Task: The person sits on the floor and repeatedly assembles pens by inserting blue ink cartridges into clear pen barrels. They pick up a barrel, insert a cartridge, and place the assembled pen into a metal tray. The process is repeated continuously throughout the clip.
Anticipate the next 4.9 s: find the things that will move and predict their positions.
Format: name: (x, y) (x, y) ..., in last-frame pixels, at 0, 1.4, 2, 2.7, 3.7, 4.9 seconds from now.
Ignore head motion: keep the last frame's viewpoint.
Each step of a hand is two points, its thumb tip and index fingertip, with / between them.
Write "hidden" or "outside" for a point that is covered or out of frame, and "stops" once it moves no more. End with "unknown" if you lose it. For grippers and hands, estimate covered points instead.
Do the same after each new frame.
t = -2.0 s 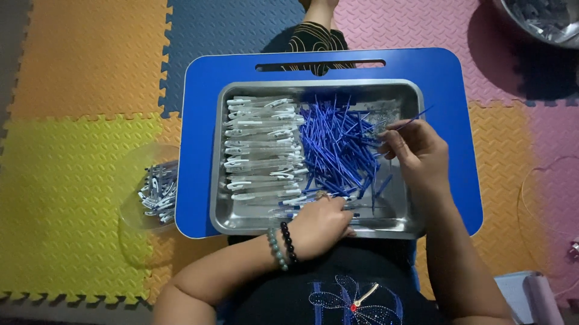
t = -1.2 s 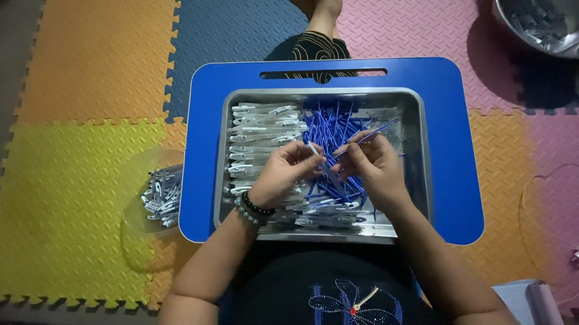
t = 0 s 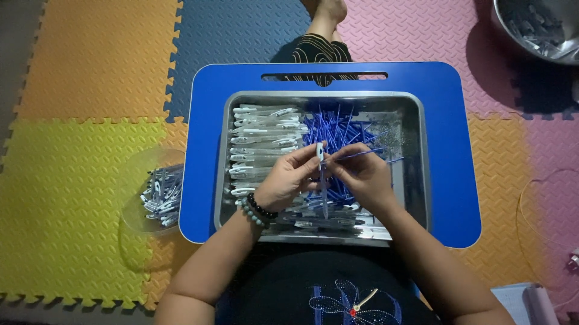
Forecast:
clear pen barrel with white clip: (323, 179) (324, 195) (311, 202) (298, 180) (299, 180) (308, 191)
blue ink cartridge: (356, 154) (342, 158) (361, 150) hidden hidden (327, 151)
left hand: (317, 157)/(322, 142) (328, 174)/(334, 163) (321, 181)/(332, 163) (300, 152)/(307, 139) (301, 152)/(308, 139) (315, 168)/(321, 150)
right hand: (329, 170)/(335, 158) (338, 152)/(338, 157) (396, 123)/(387, 124) (338, 154)/(334, 143) (343, 144)/(344, 129) (334, 142)/(331, 145)

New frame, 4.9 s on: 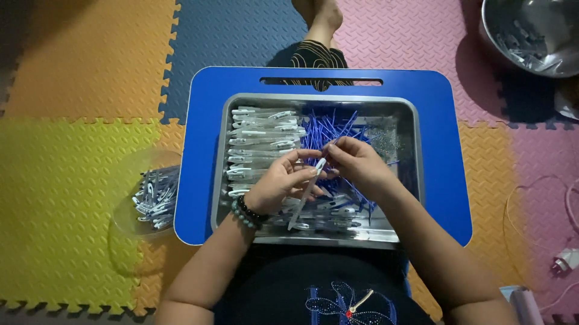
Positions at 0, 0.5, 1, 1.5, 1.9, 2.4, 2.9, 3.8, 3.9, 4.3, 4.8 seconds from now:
clear pen barrel with white clip: (307, 193) (300, 177) (279, 165) (258, 127) (263, 116) stops
blue ink cartridge: (326, 154) (303, 175) hidden hidden hidden hidden hidden hidden hidden hidden hidden
blue ink cartridge: hidden hidden hidden (409, 127) (413, 127) (409, 127) (368, 150) (362, 162) (362, 162) (351, 174) (352, 170)
left hand: (315, 171)/(319, 153) (312, 163)/(316, 163) (291, 143)/(294, 144) (256, 137)/(246, 132) (317, 205)/(317, 208) (336, 210)/(337, 214) (327, 169)/(327, 146) stops
right hand: (333, 146)/(329, 149) (330, 151)/(328, 157) (346, 145)/(339, 144) (400, 133)/(399, 130) (401, 133)/(400, 130) (398, 132)/(399, 134) (337, 158)/(341, 150) (332, 171)/(338, 163) (332, 171)/(338, 163) (328, 168)/(332, 166) (339, 163)/(352, 128)

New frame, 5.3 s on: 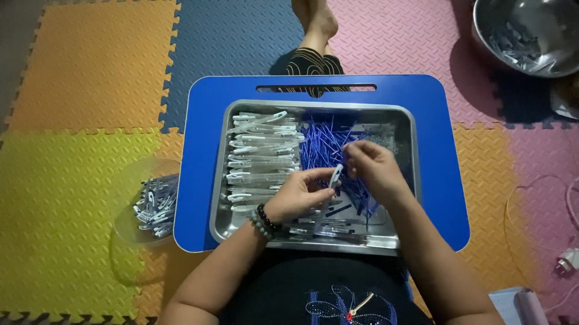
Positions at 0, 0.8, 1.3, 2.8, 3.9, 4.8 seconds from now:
clear pen barrel with white clip: (327, 198) (325, 194) (306, 180) hidden hidden hidden
clear pen barrel with white clip: hidden hidden hidden hidden (335, 170) (317, 164)
blue ink cartridge: (346, 153) (334, 162) (342, 158) hidden hidden hidden
blue ink cartridge: hidden hidden hidden (412, 133) (356, 147) (356, 149)
left hand: (331, 194)/(336, 170) (329, 177)/(332, 168) (314, 162)/(323, 163) (311, 201)/(314, 205) (332, 179)/(341, 167) (317, 155)/(311, 142)
right hand: (350, 147)/(346, 148) (335, 159)/(330, 173) (366, 138)/(355, 148) (405, 135)/(400, 137) (351, 165)/(349, 157) (351, 159)/(350, 157)

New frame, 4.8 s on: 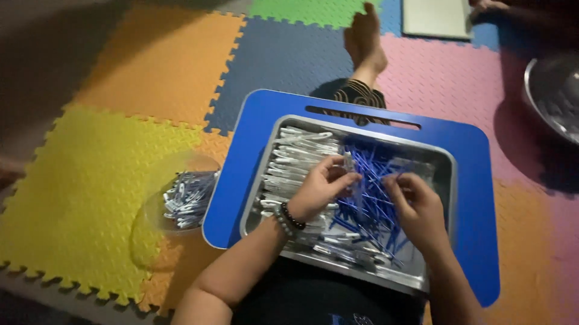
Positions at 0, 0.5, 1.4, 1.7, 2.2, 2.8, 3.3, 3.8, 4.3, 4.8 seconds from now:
clear pen barrel with white clip: (354, 183) (356, 197) (355, 199) (355, 199) (355, 199) (357, 225) (354, 229) (353, 227) (342, 215) (335, 203)
blue ink cartridge: (395, 176) (392, 178) (389, 185) (382, 194) (379, 182) (395, 175) (405, 182) (395, 176) (373, 189) hidden
left hand: (356, 174)/(350, 161) (358, 199)/(359, 173) (358, 200)/(354, 174) (360, 198)/(354, 174) (361, 197)/(358, 173) (361, 227)/(371, 204) (359, 229)/(373, 193) (361, 221)/(374, 189) (358, 204)/(367, 193) (349, 195)/(354, 195)
right hand: (390, 185)/(387, 182) (379, 184)/(382, 180) (365, 192)/(373, 184) (362, 190)/(368, 185) (374, 184)/(375, 169) (407, 166)/(399, 164) (443, 162)/(434, 160) (400, 167)/(392, 161) (383, 176)/(377, 187) (367, 191)/(364, 191)

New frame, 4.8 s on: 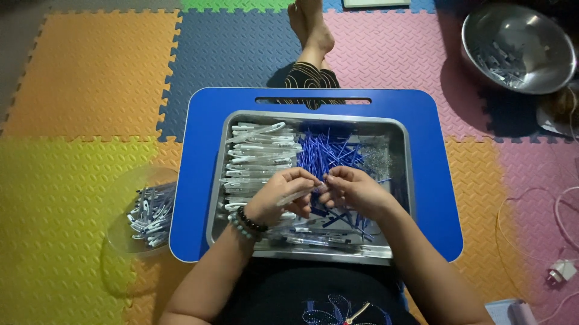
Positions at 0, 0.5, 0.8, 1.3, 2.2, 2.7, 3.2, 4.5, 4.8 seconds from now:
clear pen barrel with white clip: (299, 194) (263, 152) (261, 150) hidden hidden hidden hidden hidden hidden
clear pen barrel with white clip: hidden hidden hidden hidden hidden (313, 210) (325, 190) stops
blue ink cartridge: hidden hidden hidden (392, 149) (401, 142) (402, 141) (409, 135) (352, 164) (353, 168)
left hand: (311, 183)/(317, 183) (261, 164)/(265, 152) (256, 154)/(269, 151) (262, 145)/(276, 135) (315, 215)/(313, 222) (319, 205)/(320, 200) (323, 173)/(328, 164) (320, 184)/(322, 158) (321, 186)/(323, 157)
right hand: (330, 177)/(328, 177) (354, 197)/(345, 182) (377, 206)/(358, 191) (393, 157)/(392, 152) (399, 145)/(402, 142) (405, 140)/(405, 139) (413, 133)/(412, 130) (330, 179)/(332, 169) (328, 181)/(331, 171)

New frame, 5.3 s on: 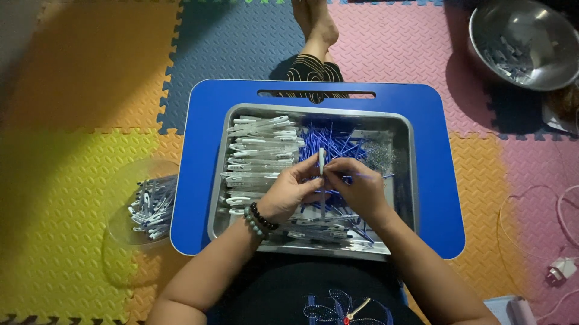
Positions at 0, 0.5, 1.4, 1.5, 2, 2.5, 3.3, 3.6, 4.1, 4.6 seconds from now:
clear pen barrel with white clip: (322, 183) (319, 181) (324, 209) (323, 207) (323, 212) (315, 199) (298, 169) (256, 124) hidden hidden
blue ink cartridge: (350, 174) (343, 164) (373, 145) (361, 153) (340, 170) (337, 171) hidden hidden hidden hidden
left hand: (323, 180)/(321, 150) (318, 175)/(320, 152) (324, 205)/(339, 179) (324, 201)/(336, 165) (328, 199)/(339, 172) (320, 181)/(328, 173) (308, 163)/(317, 164) (260, 129)/(258, 131) (305, 200)/(307, 195) (319, 211)/(320, 210)
right hand: (326, 174)/(329, 169) (338, 175)/(344, 138) (396, 129)/(387, 128) (373, 138)/(367, 139) (351, 150)/(343, 151) (348, 155)/(342, 158) (339, 174)/(344, 165) (391, 145)/(394, 137) stops

